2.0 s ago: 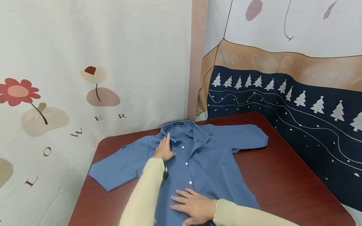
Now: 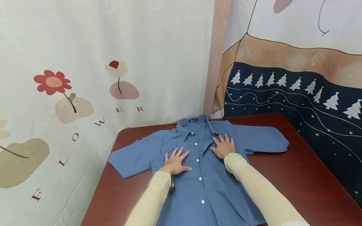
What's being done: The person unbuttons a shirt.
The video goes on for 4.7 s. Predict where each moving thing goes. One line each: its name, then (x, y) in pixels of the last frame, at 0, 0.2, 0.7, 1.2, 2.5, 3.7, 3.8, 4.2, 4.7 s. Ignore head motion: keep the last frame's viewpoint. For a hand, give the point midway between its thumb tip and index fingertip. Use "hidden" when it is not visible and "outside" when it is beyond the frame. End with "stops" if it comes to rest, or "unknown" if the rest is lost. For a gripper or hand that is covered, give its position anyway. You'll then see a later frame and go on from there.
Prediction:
left hand: (185, 161) (185, 158) (189, 151) (186, 155) (171, 137) (192, 145) (191, 148) (191, 150) (174, 148)
right hand: (207, 143) (206, 140) (191, 144) (186, 143) (212, 135) (193, 151) (189, 156) (190, 165) (207, 152)

